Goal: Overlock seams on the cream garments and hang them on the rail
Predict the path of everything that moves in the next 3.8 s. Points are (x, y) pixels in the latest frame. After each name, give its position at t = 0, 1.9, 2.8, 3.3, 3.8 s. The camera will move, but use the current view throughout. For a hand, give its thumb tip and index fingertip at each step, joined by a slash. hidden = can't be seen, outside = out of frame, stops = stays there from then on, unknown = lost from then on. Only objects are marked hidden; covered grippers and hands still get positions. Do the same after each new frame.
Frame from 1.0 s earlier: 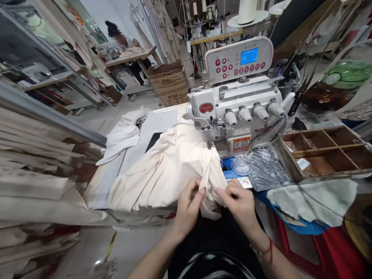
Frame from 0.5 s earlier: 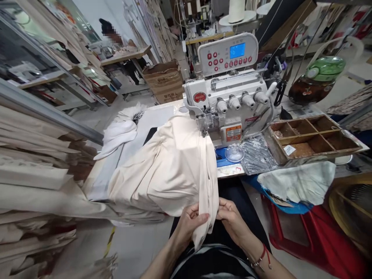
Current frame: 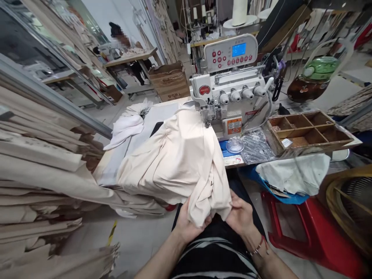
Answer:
cream garment: (174, 164) (182, 164) (182, 161) (183, 145) (179, 123)
left hand: (197, 191)/(203, 195) (222, 235)/(227, 235) (186, 153)/(180, 148) (172, 117)/(176, 116) (167, 82)/(166, 77)
right hand: (229, 200)/(223, 196) (224, 219)/(221, 230) (215, 245)/(216, 246) unknown

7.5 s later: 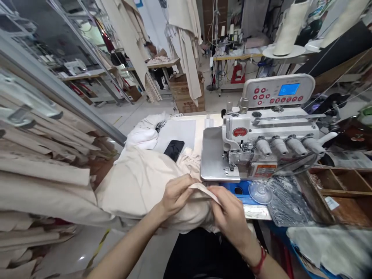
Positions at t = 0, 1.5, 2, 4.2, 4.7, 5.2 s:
cream garment: (151, 190) (167, 185) (166, 186) stops
small white label: hidden hidden hidden hidden outside (185, 214)
left hand: (196, 183)/(204, 182) (225, 178)/(233, 168) (226, 174)/(223, 176) unknown
right hand: (216, 191)/(209, 191) (246, 181)/(239, 172) (220, 198)/(221, 209) unknown

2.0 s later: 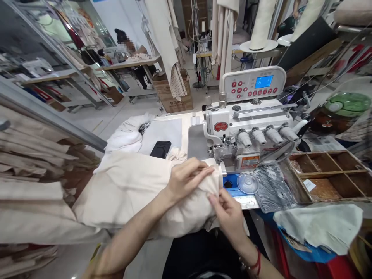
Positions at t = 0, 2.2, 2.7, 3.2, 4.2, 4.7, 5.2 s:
small white label: hidden hidden outside (170, 216) (207, 220) (210, 225) (210, 230)

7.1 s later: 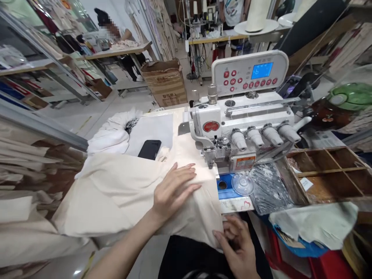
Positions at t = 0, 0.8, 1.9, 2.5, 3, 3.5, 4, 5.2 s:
cream garment: (142, 194) (146, 188) (155, 186) (167, 191) (173, 179) (168, 184) (162, 176) (174, 182)
left hand: (197, 186)/(196, 179) (169, 212)/(167, 205) (159, 190)/(166, 189) (173, 130)/(174, 138) (187, 84)/(182, 93) (130, 182)/(132, 169) (200, 176)/(217, 171) (183, 110)/(176, 100)
right hand: (217, 229)/(222, 217) (220, 220)/(218, 225) unknown

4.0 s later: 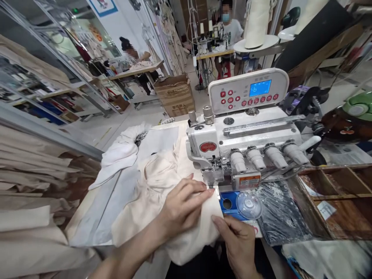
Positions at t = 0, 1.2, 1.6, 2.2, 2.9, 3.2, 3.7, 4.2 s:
cream garment: (163, 194) (175, 201) (178, 201) (171, 189) (158, 184) (158, 181) (156, 175) (150, 182)
left hand: (197, 200)/(214, 195) (182, 130)/(176, 119) (196, 165)/(202, 162) unknown
right hand: (213, 219)/(219, 243) (209, 267)/(204, 260) (214, 256)/(211, 271) (214, 213)/(221, 196) (214, 208)/(205, 201) (214, 206)/(205, 194) (215, 200)/(208, 186) (212, 213)/(198, 198)

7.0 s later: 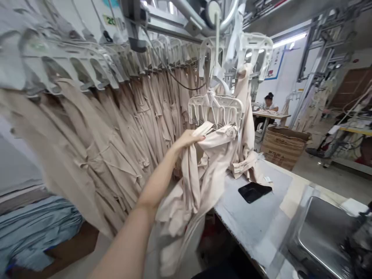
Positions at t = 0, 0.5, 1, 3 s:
cream garment: (198, 178) (222, 209) (247, 241) (258, 250)

